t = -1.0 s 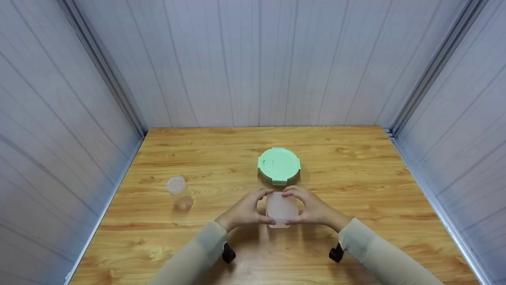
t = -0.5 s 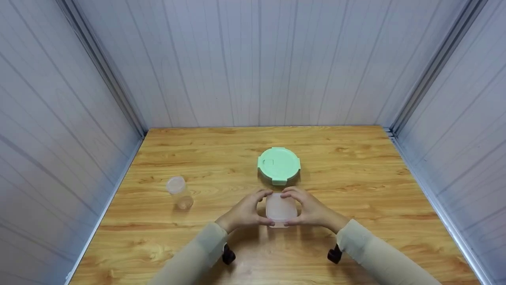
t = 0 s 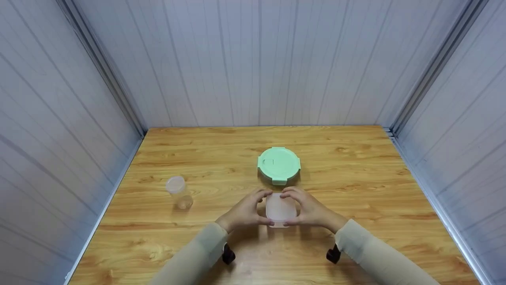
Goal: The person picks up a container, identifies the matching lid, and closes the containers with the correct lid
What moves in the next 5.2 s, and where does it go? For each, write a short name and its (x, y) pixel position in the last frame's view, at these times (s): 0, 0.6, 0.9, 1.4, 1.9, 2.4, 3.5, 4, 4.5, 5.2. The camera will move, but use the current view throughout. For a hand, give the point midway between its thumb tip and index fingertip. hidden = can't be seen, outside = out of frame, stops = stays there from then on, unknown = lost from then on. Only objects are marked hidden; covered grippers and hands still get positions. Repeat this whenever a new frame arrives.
right hand: (279, 210) (279, 210) (279, 207) (279, 204) (280, 204) (287, 202) (287, 199) (287, 199) (281, 202) (280, 206)

